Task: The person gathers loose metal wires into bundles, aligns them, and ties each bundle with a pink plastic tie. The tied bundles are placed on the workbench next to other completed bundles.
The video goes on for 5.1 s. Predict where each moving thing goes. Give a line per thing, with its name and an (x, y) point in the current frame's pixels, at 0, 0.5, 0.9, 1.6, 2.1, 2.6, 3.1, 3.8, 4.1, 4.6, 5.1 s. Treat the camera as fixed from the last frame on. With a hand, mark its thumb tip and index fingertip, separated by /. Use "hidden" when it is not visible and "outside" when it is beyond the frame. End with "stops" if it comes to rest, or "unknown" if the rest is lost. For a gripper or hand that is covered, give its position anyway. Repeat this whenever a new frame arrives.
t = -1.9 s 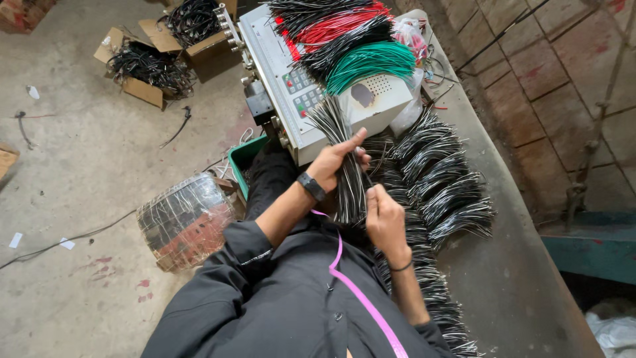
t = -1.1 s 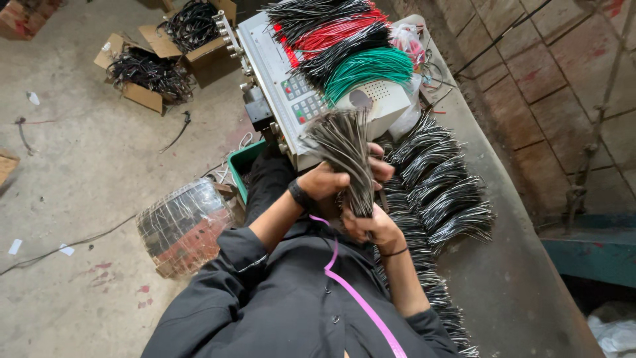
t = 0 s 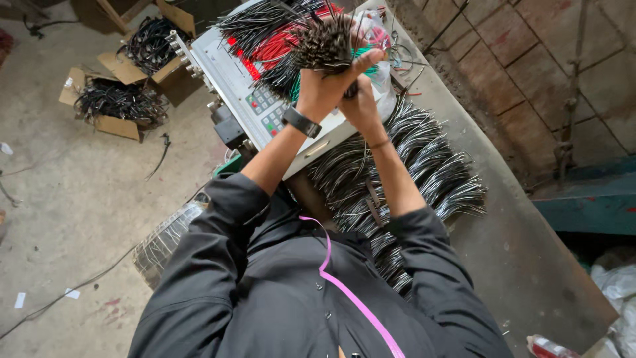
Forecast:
bundle of black wires: (331, 58) (332, 75) (314, 79) (259, 232) (262, 269) (252, 230) (260, 224) (320, 227) (358, 185) stops
pink plastic tie strip: (344, 290) (344, 290) (344, 290) (344, 290) (344, 290) (318, 201) (300, 241) (326, 219) (365, 189) (369, 205) (365, 204)
left hand: (373, 62)/(358, 42) (370, 79)/(357, 71) (358, 75)/(347, 85) (170, 223)/(244, 180) (281, 269)/(275, 263) (273, 242)/(274, 232) (269, 234)/(267, 225) (337, 241)/(327, 234) (372, 199)/(352, 182) (382, 200)/(378, 208) (368, 199)/(365, 200)
right hand: (330, 88)/(332, 81) (324, 77)/(321, 62) (319, 99)/(319, 82) (298, 221)/(286, 211) (284, 254)/(266, 245) (334, 219)/(330, 218) (317, 247)/(313, 250) (337, 226)/(324, 212) (365, 203)/(355, 205) (372, 210)/(373, 206) (364, 208)/(366, 199)

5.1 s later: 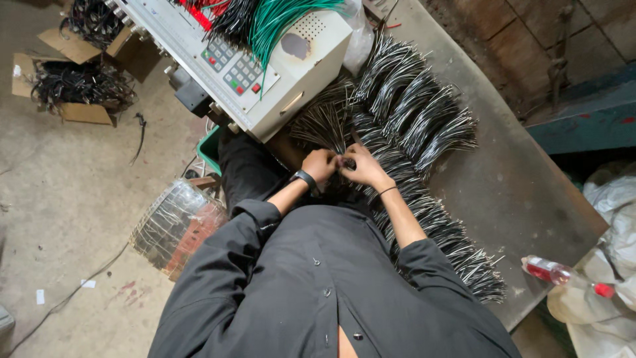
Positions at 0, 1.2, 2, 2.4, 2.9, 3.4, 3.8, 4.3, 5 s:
bundle of black wires: (329, 142) (332, 136) (335, 135) (335, 135) (342, 129) (341, 120) (344, 133) stops
pink plastic tie strip: (341, 161) (340, 156) (339, 161) hidden hidden hidden (344, 157) (337, 164) (315, 162)
flat metal cutting blade: (357, 144) (357, 144) (357, 144) hidden hidden hidden hidden (363, 142) (334, 170)
left hand: (342, 155)/(340, 157) (342, 153)/(340, 153) (331, 161)/(327, 166) (353, 139)/(358, 154) (369, 186)/(353, 196) (355, 172)/(348, 190) (322, 147)/(327, 165) (337, 181)/(333, 177) (329, 157)/(331, 164)
right hand: (339, 166)/(340, 156) (339, 158)/(338, 148) (350, 160)/(355, 155) (320, 158)/(327, 151) (317, 142)/(328, 149) (333, 147)/(334, 129) (340, 152)/(353, 146) (363, 143)/(371, 142) (334, 174)/(335, 178)

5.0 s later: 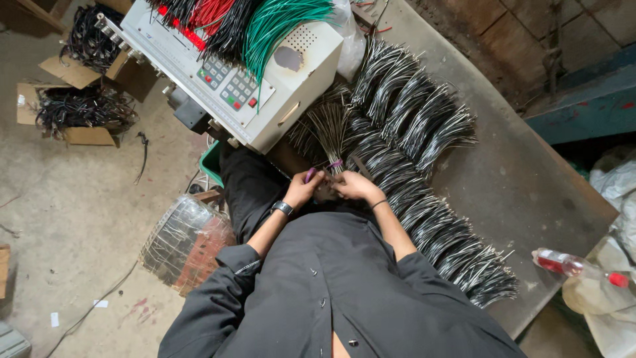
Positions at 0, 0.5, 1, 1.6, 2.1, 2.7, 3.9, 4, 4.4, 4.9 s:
bundle of black wires: (333, 144) (333, 144) (333, 144) (339, 140) (343, 142) (564, 142) (489, 172) stops
pink plastic tie strip: (311, 175) (316, 177) (310, 174) (344, 322) (350, 327) (345, 260) stops
flat metal cutting blade: (332, 180) (335, 182) (400, 137) hidden hidden (367, 159) stops
left hand: (324, 171)/(327, 177) (330, 175)/(332, 181) (322, 173)/(326, 176) (378, 325)/(417, 312) (431, 297)/(482, 313) (280, 137)/(306, 153) (276, 176)/(277, 179) (275, 175)/(276, 178) (273, 175)/(274, 180) (269, 178)/(271, 182)
right hand: (331, 187)/(333, 190) (330, 183)/(332, 191) (404, 140)/(395, 146) (346, 152)/(358, 153) (345, 154)/(349, 157) (528, 147)/(527, 158) (424, 144)/(449, 146) (423, 145)/(449, 147) (426, 153)/(447, 153) (428, 151)/(439, 153)

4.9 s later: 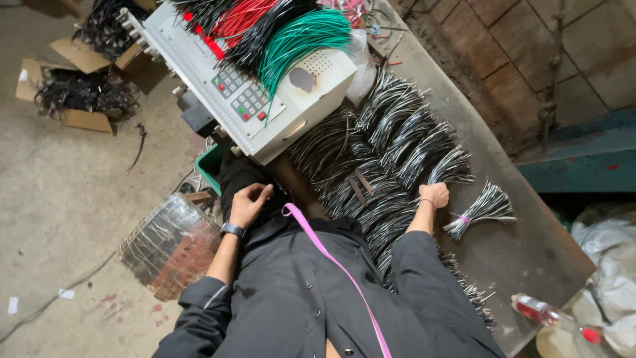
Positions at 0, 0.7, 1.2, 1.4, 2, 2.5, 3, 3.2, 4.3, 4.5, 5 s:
bundle of black wires: (444, 174) (430, 187) (302, 191) (284, 170) (256, 81) (282, 38) (267, 56) (269, 57) (280, 47) (280, 40) (249, 47)
left hand: (270, 188)/(270, 192) (251, 182)/(261, 189) (305, 177)/(316, 170) (306, 171)/(308, 165) (296, 82)/(285, 99) (327, 49)/(307, 23) (300, 33)/(288, 47) (301, 35)/(288, 50) (318, 41)/(294, 14) (317, 39)/(286, 8) (269, 2)/(265, 17)
right hand: (423, 184)/(434, 187) (416, 186)/(417, 186) (306, 223)/(301, 210) (295, 224)/(285, 209) (274, 151)/(275, 120) (276, 63)/(277, 34) (274, 117)/(273, 101) (277, 121)/(277, 116) (264, 68)/(266, 37) (264, 60)/(268, 34) (258, 99)/(257, 77)

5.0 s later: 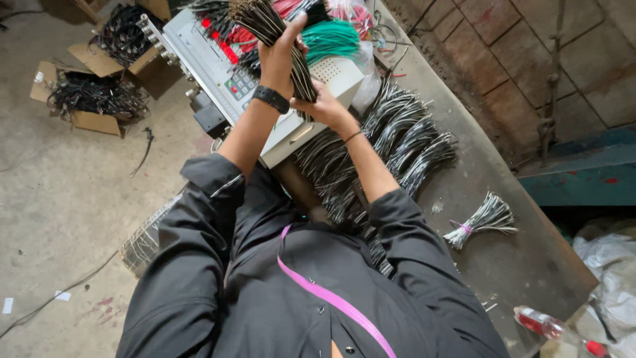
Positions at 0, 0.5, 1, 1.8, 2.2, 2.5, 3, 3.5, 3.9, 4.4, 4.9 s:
bundle of black wires: (281, 52) (294, 47) (297, 51) (306, 73) (293, 90) (267, 142) (215, 262) (231, 255) (217, 204) (214, 195) (230, 196)
pink plastic tie strip: (328, 295) (328, 295) (328, 295) (328, 295) (328, 295) (328, 295) (328, 295) (344, 332) (280, 213) (261, 229) (263, 213)
left hand: (306, 12)/(300, 25) (339, 43)/(316, 17) (343, 53)/(329, 37) (348, 67)/(335, 68) (337, 92)/(324, 92) (282, 108)/(268, 112) (235, 239)/(243, 230) (254, 260)/(252, 258) (244, 228)/(240, 217) (232, 206)/(225, 200) (250, 205)/(250, 196)
right hand: (286, 100)/(286, 80) (288, 65)/(290, 47) (290, 56)/(289, 41) (297, 67)/(300, 39) (289, 115)/(294, 87) (273, 186)/(267, 185) (234, 238)/(236, 235) (299, 293)/(284, 310) (291, 207)/(290, 206) (287, 256)/(279, 264) (288, 236)/(279, 239)

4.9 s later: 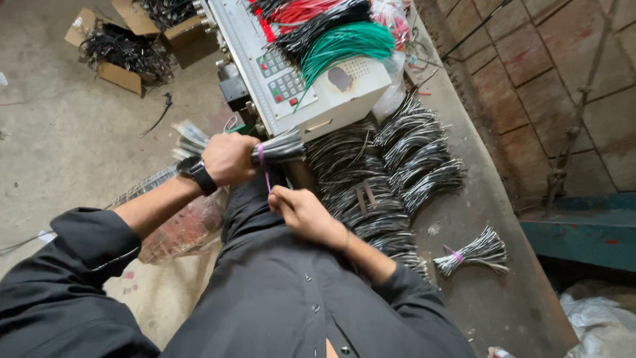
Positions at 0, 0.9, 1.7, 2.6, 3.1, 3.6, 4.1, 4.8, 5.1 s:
bundle of black wires: (238, 151) (351, 173) (348, 179) (345, 180) (347, 181) (348, 180) (347, 176) (348, 183) (347, 182)
pink plastic tie strip: (266, 175) (355, 186) (356, 193) (351, 193) (348, 196) (352, 192) (345, 193) stops
left hand: (255, 165)/(257, 157) (357, 187)/(348, 167) (363, 190)/(356, 201) (342, 191)/(346, 190) (339, 180)/(334, 182) (353, 194)/(352, 193) (346, 194)/(340, 192) (342, 196)/(342, 190) (336, 191)/(333, 190)
right hand: (285, 201)/(276, 202) (354, 189)/(345, 184) (361, 191)/(361, 189) (358, 200)/(356, 194) (358, 206)/(360, 208) (357, 184)/(351, 184) (349, 191)/(348, 185) (351, 192)/(353, 193) (354, 193)/(359, 194)

